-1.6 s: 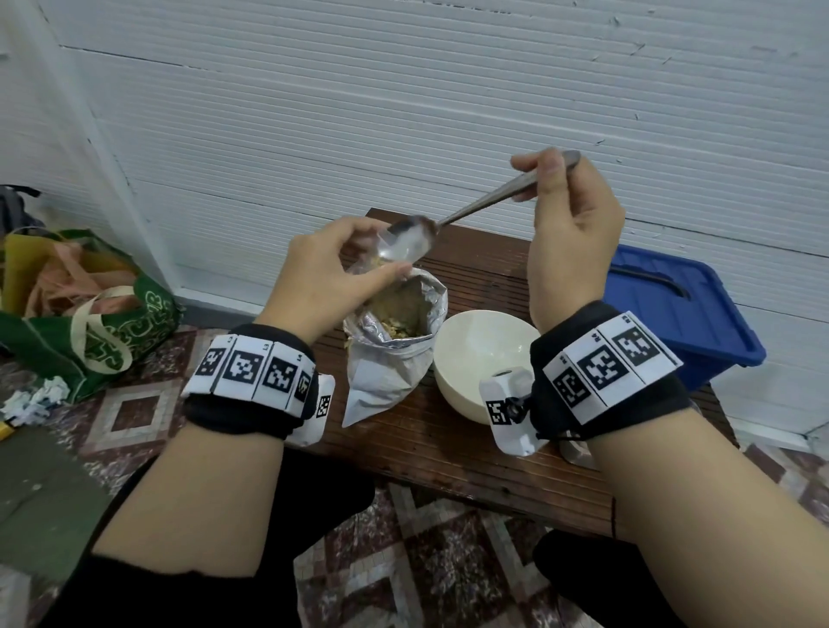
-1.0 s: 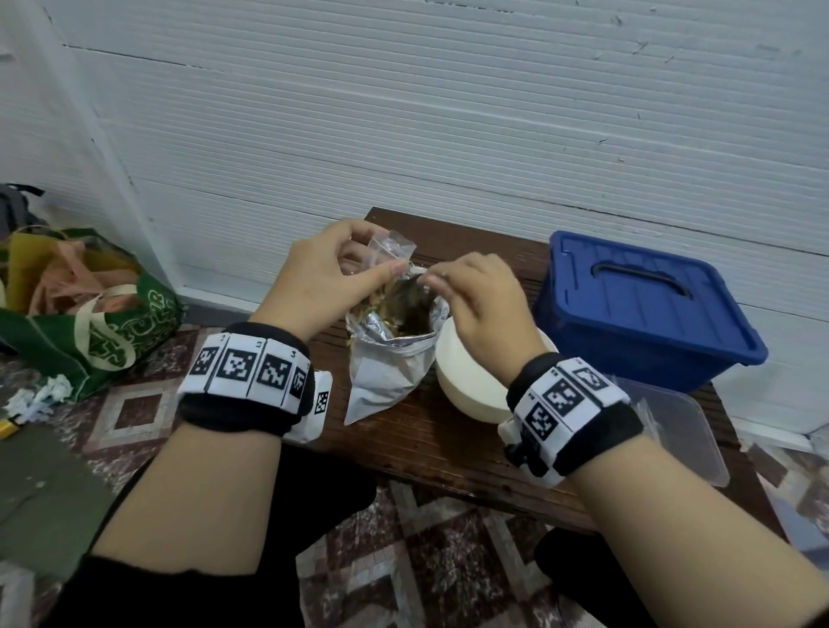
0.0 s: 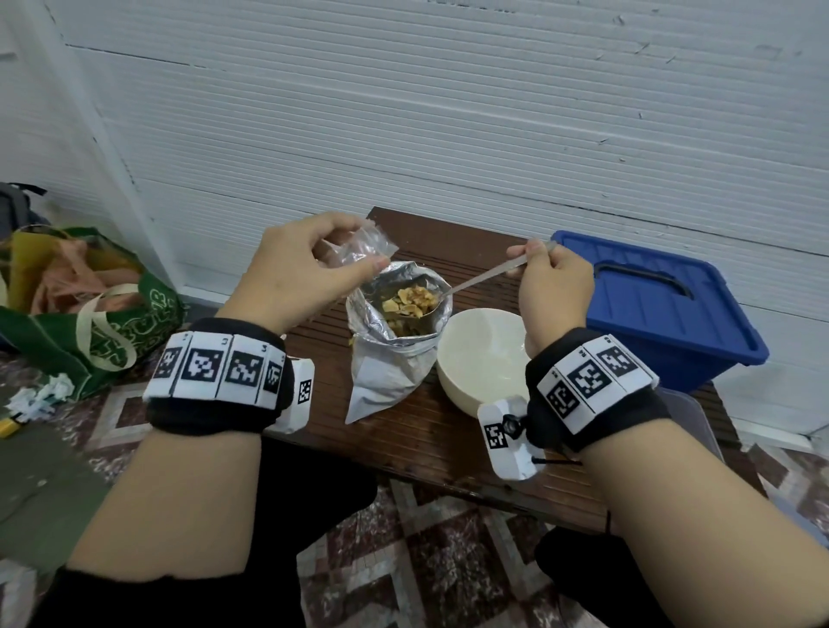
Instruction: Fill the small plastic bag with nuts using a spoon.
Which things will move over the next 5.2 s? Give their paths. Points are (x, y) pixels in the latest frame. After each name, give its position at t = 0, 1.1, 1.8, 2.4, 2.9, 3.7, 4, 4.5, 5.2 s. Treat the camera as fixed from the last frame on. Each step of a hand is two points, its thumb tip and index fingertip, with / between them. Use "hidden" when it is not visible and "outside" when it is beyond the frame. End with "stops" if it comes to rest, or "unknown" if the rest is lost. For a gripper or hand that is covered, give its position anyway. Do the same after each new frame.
metal spoon: (469, 282) (457, 232) (418, 294) (438, 296) (467, 286) (471, 245) (463, 246) (470, 216) (496, 240)
small clear plastic bag: (356, 253) (394, 275) (378, 267) (378, 272) (367, 264) (385, 283) (393, 281) (387, 275) (371, 264)
left hand: (385, 261)/(372, 226) (425, 289)/(410, 265) (403, 267)/(385, 258) (403, 268)/(386, 260) (393, 264)/(382, 252) (416, 297)/(400, 260) (429, 294)/(414, 261) (418, 286)/(401, 259) (399, 265)/(385, 250)
right hand: (538, 240)/(507, 254) (514, 177)/(482, 196) (430, 268)/(421, 273) (453, 266)/(439, 290) (532, 238)/(502, 253) (543, 195)/(509, 213) (526, 200)/(494, 222) (537, 156)/(504, 175) (578, 193)/(543, 205)

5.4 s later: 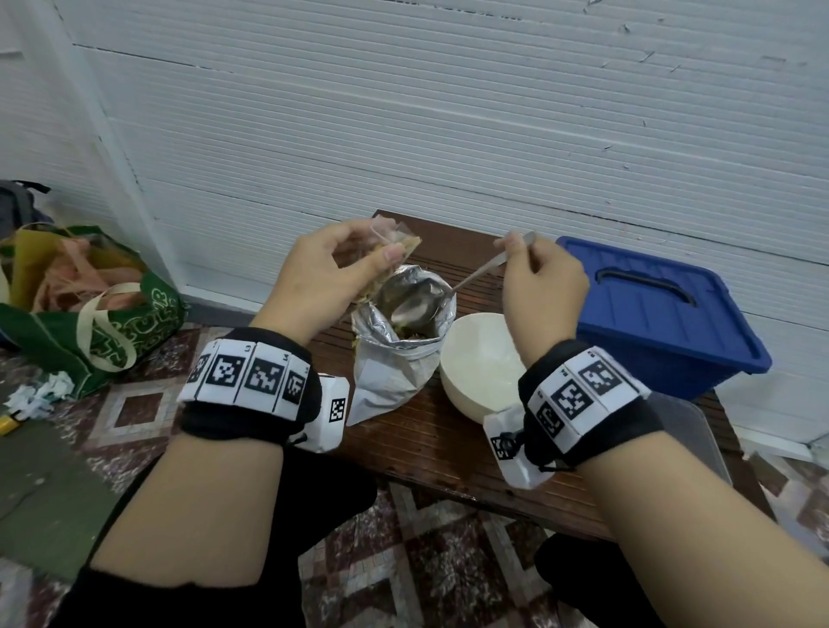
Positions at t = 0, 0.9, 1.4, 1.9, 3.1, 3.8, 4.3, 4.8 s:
small clear plastic bag: (381, 256) (506, 293) (569, 365) (568, 393) (677, 447) (673, 442) stops
left hand: (402, 253)/(397, 229) (525, 287)/(522, 255) (571, 377)/(572, 330) (565, 404)/(566, 366) (540, 383)/(538, 361) (491, 372)/(501, 346) (481, 373)/(497, 344) (494, 375)/(497, 346)
right hand: (515, 233)/(494, 250) (581, 263)/(540, 289) (589, 346)/(580, 371) (581, 346)/(573, 371) (656, 440)/(670, 449) (567, 373)/(565, 361) (501, 400)/(514, 376) (522, 375)/(516, 378)

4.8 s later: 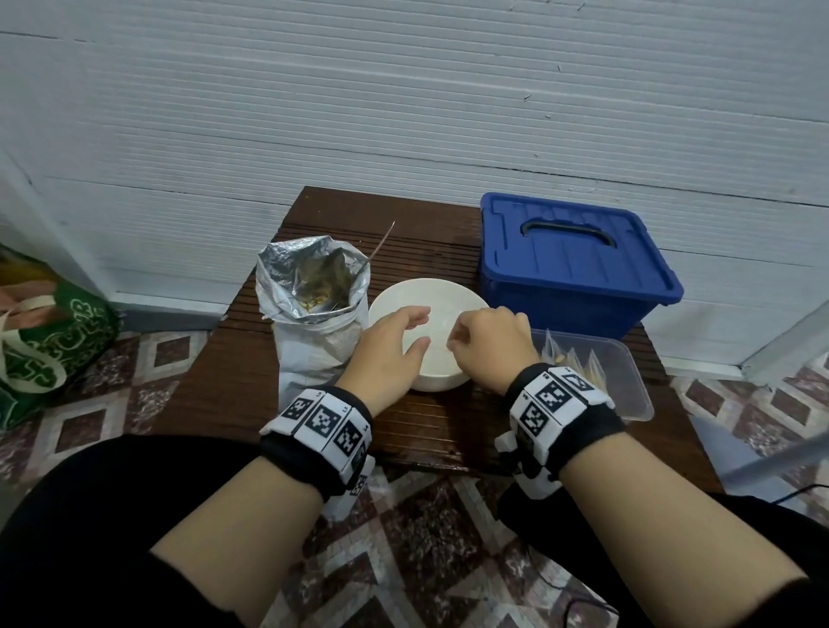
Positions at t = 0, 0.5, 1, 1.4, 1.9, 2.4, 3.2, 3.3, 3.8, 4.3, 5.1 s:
metal spoon: (372, 255) (372, 255) (372, 255) (372, 255) (372, 255) (372, 255) (372, 255) (372, 255) (372, 255) (372, 255) (341, 282)
small clear plastic bag: (447, 339) (464, 324) (465, 332) (458, 321) (449, 316) (440, 324) (434, 324) (434, 325) (440, 316) (340, 207) (274, 231)
left hand: (424, 339)/(427, 309) (451, 351)/(441, 311) (445, 324)/(448, 330) (447, 314)/(440, 293) (478, 342)/(455, 284) (464, 355)/(452, 290) (470, 346)/(453, 299) (468, 347)/(453, 306) (471, 339)/(452, 295) (382, 210)/(343, 176) (312, 233)/(280, 218)
right hand: (452, 335)/(449, 339) (503, 308)/(498, 315) (478, 298)/(490, 293) (489, 311)/(493, 293) (467, 321)/(466, 317) (460, 311)/(461, 322) (444, 322)/(453, 332) (444, 319)/(449, 331) (487, 268)/(466, 304) (452, 254)/(444, 263) (352, 253)/(346, 270)

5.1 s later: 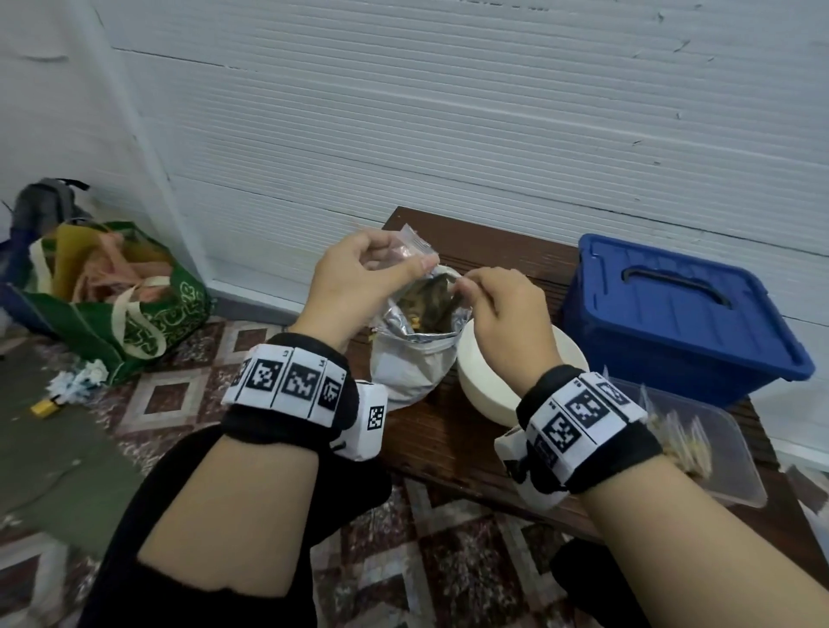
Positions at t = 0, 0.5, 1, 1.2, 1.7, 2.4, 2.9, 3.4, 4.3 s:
metal spoon: (447, 308) (468, 297) (503, 251) (481, 257) (469, 230) (429, 308) (466, 300) (483, 287) (476, 245)
small clear plastic bag: (402, 255) (381, 242) (398, 276) (410, 285) (413, 266) (391, 256) (393, 257) (381, 249) (411, 276)
left hand: (435, 260)/(408, 244) (419, 257)/(392, 220) (438, 302)/(418, 263) (450, 307)/(429, 269) (454, 281)/(434, 263) (425, 258)/(406, 252) (433, 265)/(407, 253) (416, 262)/(397, 244) (452, 297)/(432, 260)
right hand: (464, 283)/(453, 297) (537, 254)/(510, 268) (582, 204)/(548, 221) (550, 205)/(515, 223) (542, 173)/(511, 190) (441, 295)/(434, 302) (505, 257)/(482, 278) (563, 248)/(528, 262) (551, 190)/(517, 213)

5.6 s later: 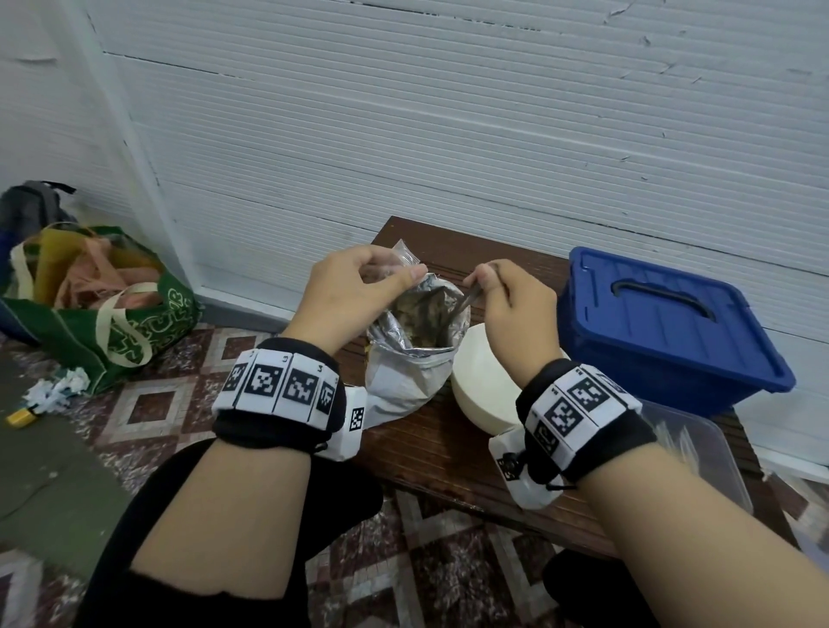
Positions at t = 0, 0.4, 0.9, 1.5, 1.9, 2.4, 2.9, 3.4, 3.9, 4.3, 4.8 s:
metal spoon: (459, 307) (462, 313) (497, 275) (475, 267) (481, 233) (474, 298) (455, 317) (451, 317) stops
small clear plastic bag: (392, 267) (390, 266) (377, 266) (411, 296) (399, 279) (396, 257) (445, 252) (550, 322) (606, 399) (586, 405) (713, 413)
left hand: (426, 270)/(408, 269) (424, 270)/(405, 268) (415, 278)/(392, 260) (448, 320)/(430, 281) (436, 287)/(411, 264) (427, 261)/(410, 240) (471, 263)/(467, 238) (581, 347)/(571, 293) (600, 431)/(604, 359) (578, 421)/(587, 393) (546, 379)/(548, 370)
right hand: (485, 268)/(466, 290) (518, 273)/(489, 288) (586, 246)/(550, 252) (548, 213)/(515, 231) (560, 187)/(526, 200) (537, 252)/(512, 262) (490, 285)/(486, 300) (615, 313)/(584, 345) (624, 378)/(613, 398) (594, 381)/(599, 393) (733, 389)/(731, 409)

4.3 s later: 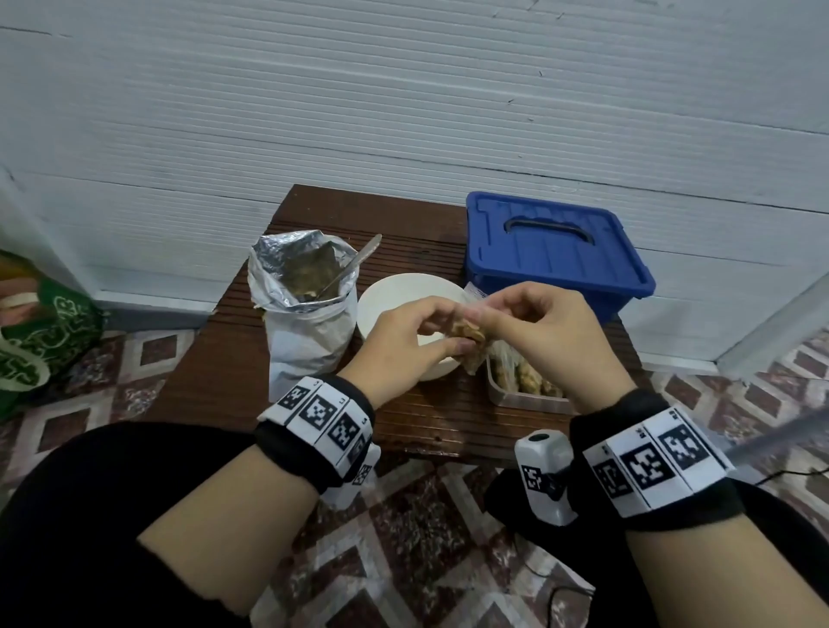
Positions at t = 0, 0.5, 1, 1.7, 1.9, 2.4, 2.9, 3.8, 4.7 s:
small clear plastic bag: (470, 330) (584, 320) (598, 381) hidden hidden hidden hidden hidden hidden
small clear plastic bag: hidden hidden hidden hidden hidden (437, 336) (472, 298) (455, 311) (446, 310)
left hand: (470, 348)/(472, 320) (441, 316)/(445, 308) (422, 307)/(430, 302) (440, 352)/(428, 320) (443, 357)/(434, 323) (429, 337)/(443, 338) (443, 294)/(454, 295) (483, 345)/(472, 284) (481, 332)/(471, 289)
right hand: (468, 305)/(477, 316) (598, 295)/(597, 312) (595, 371)/(608, 388) (531, 307)/(535, 306) (527, 305)/(531, 303) (523, 303)/(523, 306) (484, 314)/(489, 294) (476, 300)/(471, 321) (511, 272)/(473, 312)

